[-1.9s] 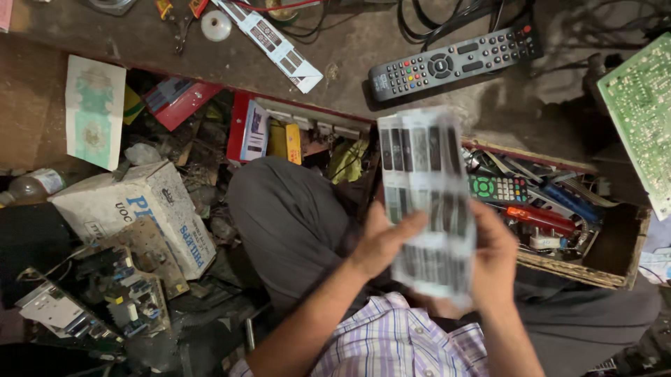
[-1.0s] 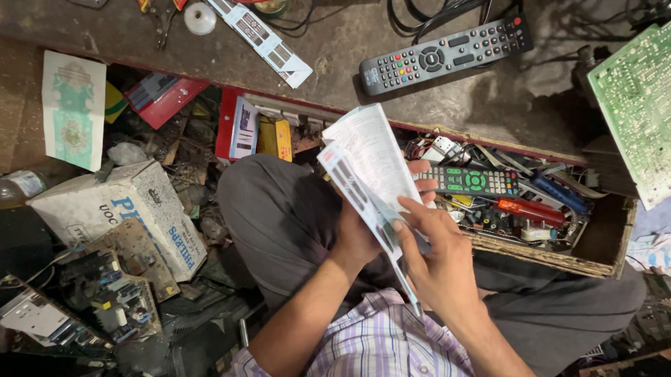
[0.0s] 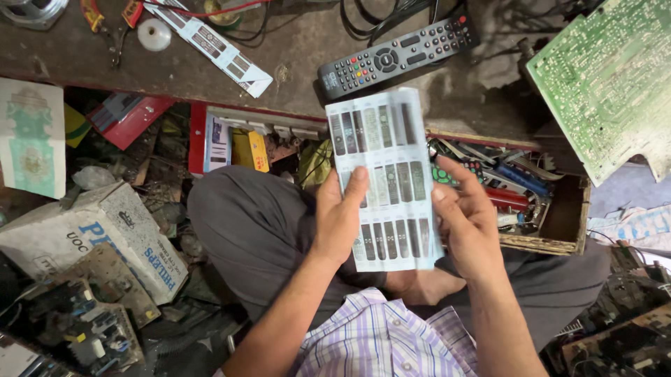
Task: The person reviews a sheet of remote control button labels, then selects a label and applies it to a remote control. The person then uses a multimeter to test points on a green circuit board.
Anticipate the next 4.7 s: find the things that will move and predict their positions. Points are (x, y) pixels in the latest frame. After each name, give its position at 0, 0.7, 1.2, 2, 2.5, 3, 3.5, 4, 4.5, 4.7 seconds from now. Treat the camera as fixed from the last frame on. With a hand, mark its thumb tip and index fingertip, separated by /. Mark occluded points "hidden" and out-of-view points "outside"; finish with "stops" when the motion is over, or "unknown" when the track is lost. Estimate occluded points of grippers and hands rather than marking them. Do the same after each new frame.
folded leaflet printed with remote pictures: (382, 181) (405, 176) (357, 168) (343, 165) (378, 160) (385, 151) (413, 163) (398, 179) (410, 163) (404, 163)
left hand: (363, 173)/(371, 158) (389, 188)/(365, 143) (360, 174)/(380, 153) (366, 159)/(363, 136) (363, 162)/(381, 142) (364, 165)/(381, 144) (383, 167)/(399, 151) (396, 177)/(409, 164) (393, 181)/(397, 173) (389, 181)/(399, 165)
right hand: (437, 193)/(437, 163) (410, 219)/(408, 189) (389, 235)/(420, 170) (376, 268)/(372, 225) (421, 208)/(433, 176) (399, 212)/(418, 175) (428, 190)/(447, 157) (410, 201)/(404, 170) (415, 201)/(422, 183) (426, 204)/(435, 176)

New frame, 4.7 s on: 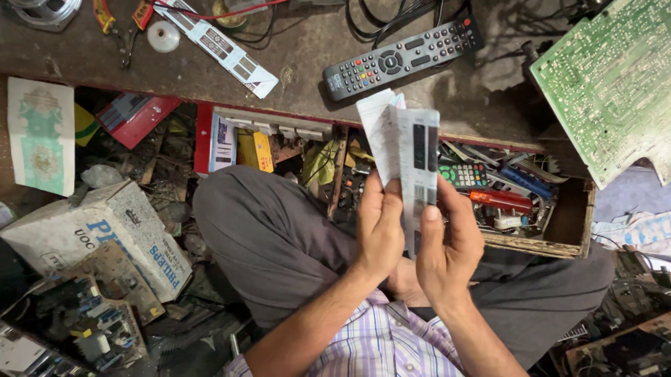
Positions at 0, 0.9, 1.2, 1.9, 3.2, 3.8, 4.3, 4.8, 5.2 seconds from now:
folded leaflet printed with remote pictures: (407, 168) (350, 197) (372, 198) (401, 148) (345, 174) (372, 212) (528, 221) (486, 213) (451, 188)
narrow printed paper strip: (217, 44) (217, 44) (217, 44) (230, 67) hidden hidden hidden hidden hidden
black remote control: (402, 60) (402, 60) (402, 60) (402, 60) (402, 60) (402, 60) (406, 63) (366, 56) (398, 80)
left hand: (392, 185)/(403, 169) (313, 130)/(340, 120) (206, 74)/(234, 64) (254, 118)/(260, 100) (331, 135)/(353, 123) (370, 142)/(382, 135) (391, 95)/(393, 46) (338, 81)/(386, 78) (377, 105)/(411, 102)
right hand: (429, 208)/(438, 181) (389, 234)/(384, 225) (401, 236)/(393, 226) (450, 200)/(453, 179) (372, 263)/(380, 218) (376, 266)/(379, 243) (480, 243)/(479, 238) (497, 220)/(500, 194) (467, 206)/(464, 186)

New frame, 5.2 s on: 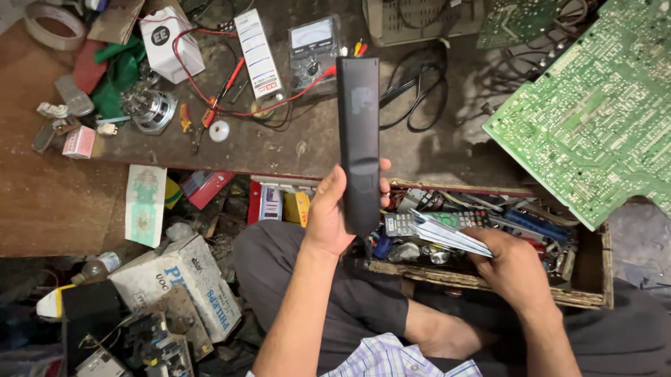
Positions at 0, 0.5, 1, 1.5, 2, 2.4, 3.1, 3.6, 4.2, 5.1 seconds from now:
folded leaflet printed with remote pictures: (453, 235) (455, 231) (456, 228) (459, 225) (460, 224) (459, 223) (459, 222) (409, 180) (370, 189) (400, 188)
black remote control: (360, 145) (390, 200) (453, 315) (340, 171) (349, 173) (355, 175) (353, 194) (369, 204) (349, 191) (359, 205)
left hand: (334, 166)/(372, 161) outside (385, 340)/(448, 279) (362, 180)/(350, 167) (356, 194)/(350, 162) (364, 194)/(354, 162) (346, 184)/(354, 170) (356, 197)/(366, 182) (378, 200)/(368, 181) (341, 188)/(368, 186)
right hand: (471, 253)/(466, 233) (471, 248)/(467, 226) (469, 253)/(467, 228) (468, 242)/(469, 225) (467, 240)/(469, 224) (468, 242)/(470, 223) (469, 242)/(472, 224) (409, 211)/(432, 174) (383, 242)/(383, 201) (407, 214)/(419, 184)

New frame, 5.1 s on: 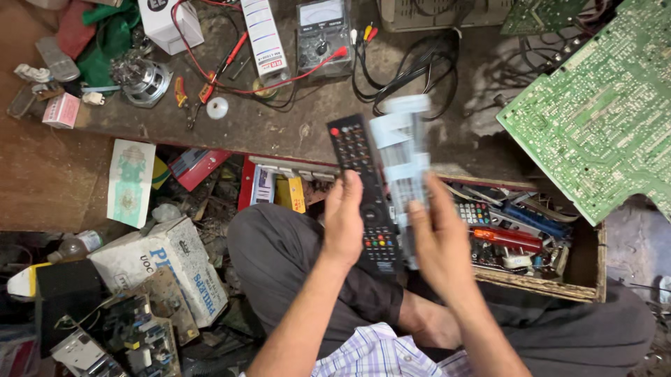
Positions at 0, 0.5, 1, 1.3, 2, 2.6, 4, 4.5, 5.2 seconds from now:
folded leaflet printed with remote pictures: (407, 178) (352, 128) (491, 119) (473, 123) (472, 197) (465, 259) (387, 87) (460, 154) (570, 246)
black remote control: (365, 194) (366, 198) (483, 193) (470, 196) (483, 222) (480, 290) (396, 113) (373, 99) (373, 99)
long clear plastic packaging box: (263, 34) (262, 26) (262, 21) (262, 20) (377, 118) (400, 116) (344, 163) (348, 150) (332, 141)
left hand: (348, 175)/(374, 175) (378, 178)/(382, 175) (270, 41)/(238, 33) (281, 33)/(244, 20) (347, 130)/(400, 136) (371, 141)/(432, 155) (331, 181)/(382, 176) (342, 162)/(392, 168) (364, 142)/(379, 134)
right hand: (413, 205)/(426, 174) (374, 253)/(377, 221) (464, 243)/(477, 223) (461, 245)/(473, 222) (466, 278)/(476, 251) (464, 340)/(461, 315) (397, 139)/(413, 124) (456, 186)/(472, 171) (528, 236)/(554, 208)

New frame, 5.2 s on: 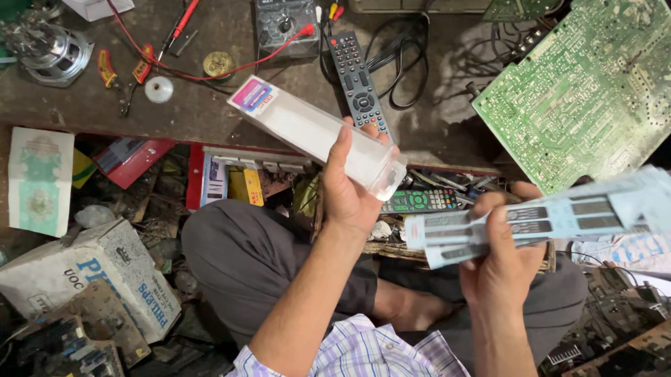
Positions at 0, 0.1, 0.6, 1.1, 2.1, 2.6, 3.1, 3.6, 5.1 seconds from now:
folded leaflet printed with remote pictures: (535, 222) (536, 225) (529, 207) (502, 227) (439, 187) (319, 131) (312, 186) (381, 135) (440, 101)
narrow printed paper strip: (545, 215) (545, 223) (532, 204) (502, 223) (439, 183) (318, 128) (312, 183) (381, 132) (441, 98)
black remote control: (360, 91) (360, 91) (360, 91) (360, 91) (360, 91) (360, 91) (351, 89) (468, 214) (631, 255)
long clear plastic packaging box: (318, 134) (321, 140) (327, 142) (325, 144) (318, 132) (308, 124) (306, 175) (376, 125) (435, 96)
left hand: (342, 134)/(354, 125) (338, 131)/(358, 129) (347, 136)/(364, 134) (340, 136)/(365, 133) (320, 122)/(354, 118) (326, 146)/(356, 124) (319, 188)/(341, 186) (387, 142)/(396, 147) (454, 125)/(446, 123)
right hand: (501, 216)/(518, 189) (513, 210)/(530, 191) (489, 200)/(512, 187) (448, 205)/(485, 200) (531, 239)/(599, 223) (469, 198)/(486, 155) (344, 120)/(369, 71) (437, 250)/(453, 215) (579, 275)/(637, 275)

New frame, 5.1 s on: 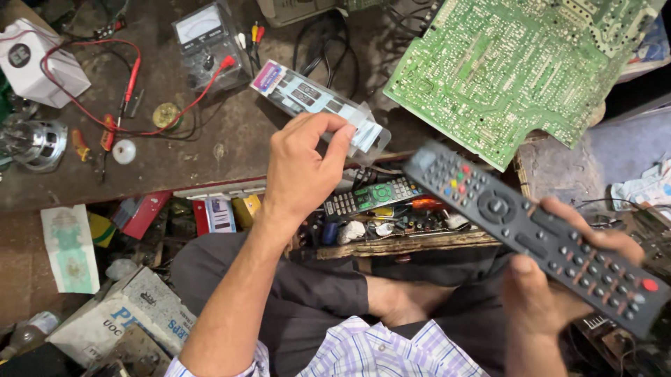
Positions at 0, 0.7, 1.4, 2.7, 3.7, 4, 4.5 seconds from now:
folded leaflet printed with remote pictures: (327, 111) (304, 97) (313, 109) hidden (314, 133) (305, 133) (253, 130)
narrow printed paper strip: (327, 108) (304, 95) (312, 107) hidden (316, 130) (307, 129) (256, 127)
black remote control: (535, 236) (447, 167) (458, 173) (424, 196) (408, 211) (398, 211) (393, 218)
long clear plastic packaging box: (320, 108) (309, 105) (310, 109) (280, 103) (313, 130) (305, 132) (243, 128)
left hand: (347, 130)/(343, 129) (326, 112)/(327, 115) (350, 134)/(343, 134) (319, 111)/(318, 113) (309, 145)/(284, 140) (311, 136)/(287, 128) (284, 155)/(284, 110)
right hand: (517, 256)/(585, 244) (465, 201)/(503, 170) (434, 177)/(511, 141) (423, 202)/(506, 185) (428, 231)/(464, 210) (426, 235)/(458, 210) (424, 245)/(451, 208)

